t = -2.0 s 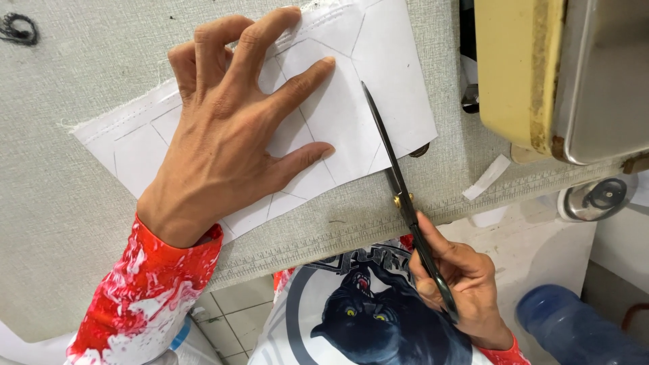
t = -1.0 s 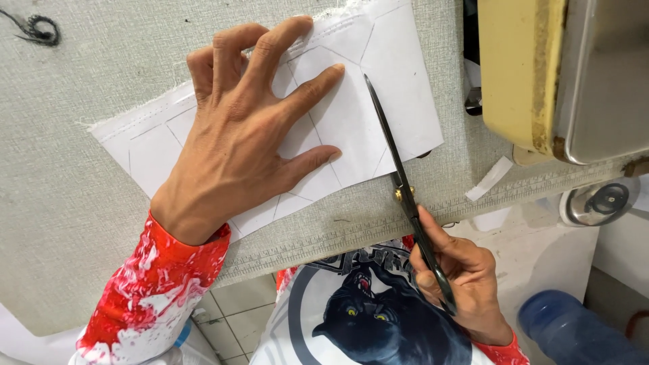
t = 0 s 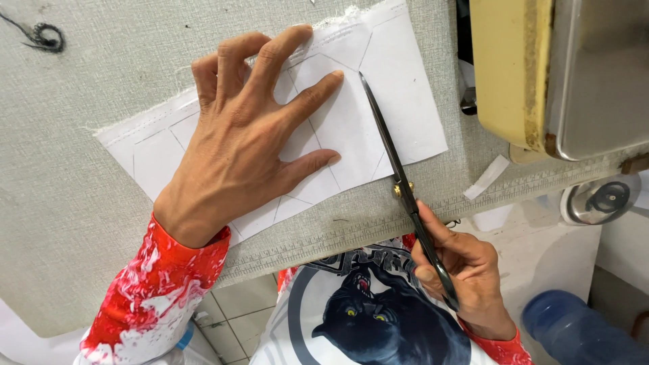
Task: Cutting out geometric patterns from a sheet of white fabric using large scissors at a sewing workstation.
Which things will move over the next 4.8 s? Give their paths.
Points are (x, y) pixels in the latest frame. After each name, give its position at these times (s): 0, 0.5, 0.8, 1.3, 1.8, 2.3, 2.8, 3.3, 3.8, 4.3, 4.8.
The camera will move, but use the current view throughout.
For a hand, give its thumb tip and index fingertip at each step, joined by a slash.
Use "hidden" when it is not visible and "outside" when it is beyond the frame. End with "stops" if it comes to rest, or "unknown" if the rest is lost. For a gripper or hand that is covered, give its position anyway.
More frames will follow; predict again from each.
large black scissors: (404, 188) (402, 187) (400, 180) (401, 177) (395, 167) (397, 176) (457, 173) (466, 147) (469, 154) (453, 148) (447, 145)
narrow white fabric piece: (402, 86) (402, 86) (402, 86) (402, 86) (402, 86) (402, 86) (402, 86) (402, 109) outside hidden hidden
left hand: (348, 157)/(339, 81) (348, 158)/(341, 82) (350, 160)/(342, 83) (352, 169)/(348, 89) (349, 180)/(355, 100) (330, 176)/(338, 95) (333, 195)/(345, 114) (389, 159)/(436, 47) unknown
right hand: (417, 272)/(423, 208) (417, 271)/(424, 207) (417, 266)/(422, 199) (417, 265)/(418, 195) (408, 245)/(413, 184) (408, 255)/(416, 184) (448, 256)/(472, 186) (450, 227)/(478, 168) (447, 236)/(487, 173) (438, 231)/(468, 165) (436, 228)/(460, 159)

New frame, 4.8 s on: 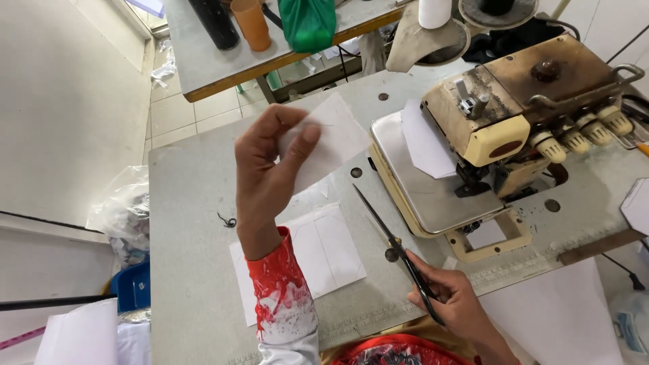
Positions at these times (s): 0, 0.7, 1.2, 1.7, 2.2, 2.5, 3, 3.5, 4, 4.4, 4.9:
large black scissors: (396, 243) (395, 245) (413, 256) (452, 283) (469, 266) (510, 208) (534, 138) (556, 119) (395, 224) (389, 223) (390, 237)
narrow white fabric piece: (327, 140) (333, 169) (341, 180) (366, 210) (390, 201) (391, 239) (401, 224) (412, 188) (357, 281) (353, 280) (360, 287)
left hand: (315, 128)/(304, 140) (349, 167)/(347, 144) (352, 168)/(348, 165) (386, 202)/(388, 189) (387, 207)/(375, 161) (392, 246)/(401, 221) (337, 297)/(375, 179) (382, 216)/(375, 169) (322, 156)/(326, 123) (309, 171)/(311, 142) (270, 190)/(270, 166)
right hand: (408, 298)/(408, 252) (406, 298)/(406, 252) (427, 316)/(430, 260) outside/(459, 282) (492, 360)/(474, 276) (471, 279)/(526, 221) (474, 224)/(537, 161) (483, 202)/(554, 145) (396, 277)/(409, 233) (393, 279)/(406, 235) (393, 282)/(402, 241)

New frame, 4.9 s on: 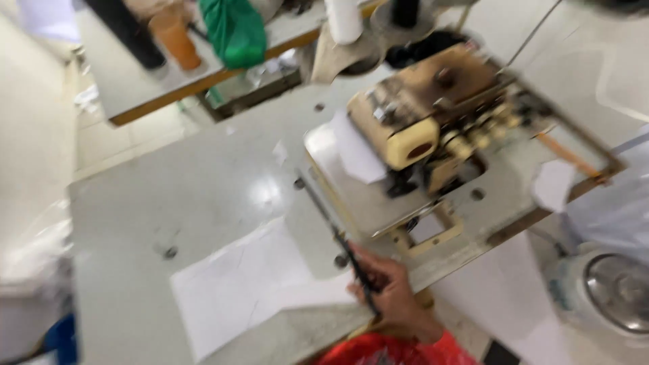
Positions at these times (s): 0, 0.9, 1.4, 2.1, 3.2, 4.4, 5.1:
large black scissors: (340, 238) (341, 229) (362, 202) (405, 247) (383, 280) (375, 280) (377, 283)
narrow white fabric piece: (314, 292) (314, 285) (329, 266) (283, 227) (286, 218) (285, 218) (284, 223)
left hand: (207, 205)/(205, 179) (271, 219)/(243, 144) (331, 324)/(286, 231) (307, 221)/(281, 230) (308, 223)/(293, 234) (303, 223)/(271, 247) (306, 225)/(256, 250)
right hand: (345, 282)/(351, 241) (348, 279)/(356, 234) (362, 274)/(378, 218) (422, 328)/(419, 250) (413, 356)/(397, 280) (404, 356)/(387, 280) (406, 360)/(391, 283)

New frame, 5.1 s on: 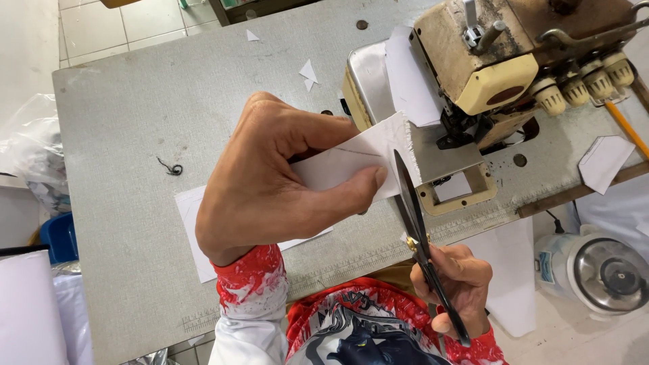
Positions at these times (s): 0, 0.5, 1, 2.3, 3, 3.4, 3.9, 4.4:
large black scissors: (417, 243) (417, 243) (415, 250) (410, 251) (409, 247) (406, 242) (447, 169) (601, 121)
narrow white fabric piece: (355, 162) (355, 162) (351, 171) (342, 176) (341, 173) (337, 185) (393, 232) (433, 188)
left hand: (382, 169)/(315, 193) (379, 169)/(308, 189) (376, 179)/(309, 199) (369, 186)/(297, 202) (372, 180)/(303, 200) (376, 193)/(302, 204) (408, 248)/(382, 237) (391, 201)/(375, 167)
right hand: (441, 326)/(432, 245) (437, 323)/(433, 247) (432, 326)/(430, 254) (420, 327)/(425, 258) (417, 321)/(422, 256) (412, 319)/(421, 252) (406, 266)/(464, 195) (486, 199)/(589, 146)

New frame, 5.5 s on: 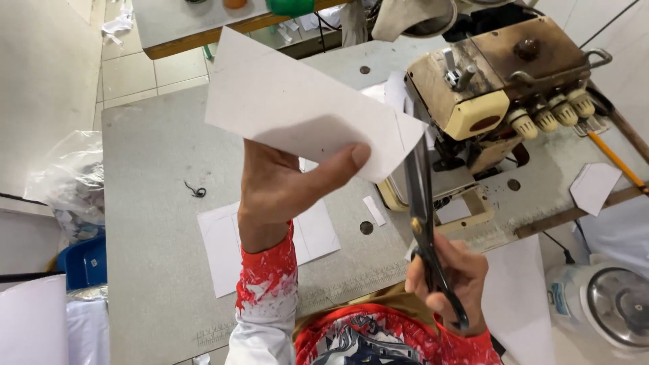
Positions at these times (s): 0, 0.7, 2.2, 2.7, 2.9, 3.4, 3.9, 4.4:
large black scissors: (421, 225) (419, 237) (416, 238) (415, 238) (415, 239) (414, 238) (410, 236) (423, 220)
narrow white fabric piece: (309, 109) (304, 119) (305, 126) (302, 127) (303, 128) (303, 129) (299, 124) (345, 80)
left hand: (365, 152)/(346, 139) (364, 161)/(346, 134) (366, 174)/(347, 155) (364, 167)/(340, 128) (363, 167)/(340, 131) (362, 169)/(342, 124) (359, 167)/(348, 117) (357, 114)/(340, 71)
right hand: (436, 302)/(433, 234) (442, 315)/(431, 240) (428, 312)/(431, 245) (425, 312)/(429, 246) (423, 311)/(428, 246) (420, 311)/(427, 247) (414, 306)/(424, 246) (421, 294)/(436, 232)

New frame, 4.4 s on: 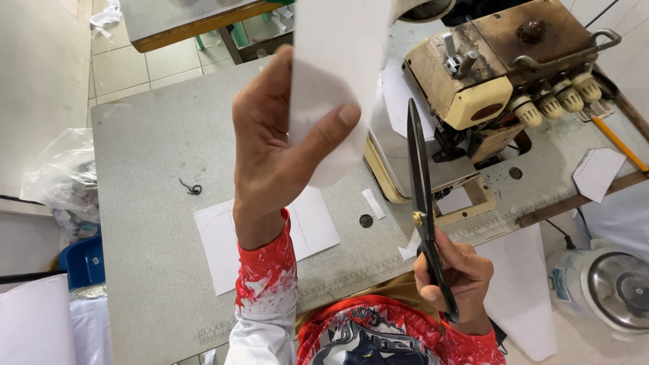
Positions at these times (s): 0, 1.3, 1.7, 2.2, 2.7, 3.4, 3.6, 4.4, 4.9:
narrow white fabric piece: (337, 76) (378, 132) (373, 137) (372, 138) (375, 137) (375, 138) (376, 135) (377, 131) (379, 128)
left hand: (351, 113)/(331, 66) (389, 154)/(349, 97) (384, 153)/(372, 130) (381, 153)/(373, 131) (386, 153)/(380, 124) (386, 157)/(382, 122) (388, 153)/(383, 118) (388, 149)/(383, 111) (389, 145)/(385, 109)
right hand: (422, 293)/(437, 230) (434, 301)/(438, 231) (434, 303)/(437, 233) (437, 305)/(436, 233) (439, 308)/(436, 233) (443, 312)/(438, 235) (443, 310)/(438, 234) (439, 305)/(437, 231) (431, 300)/(434, 231)

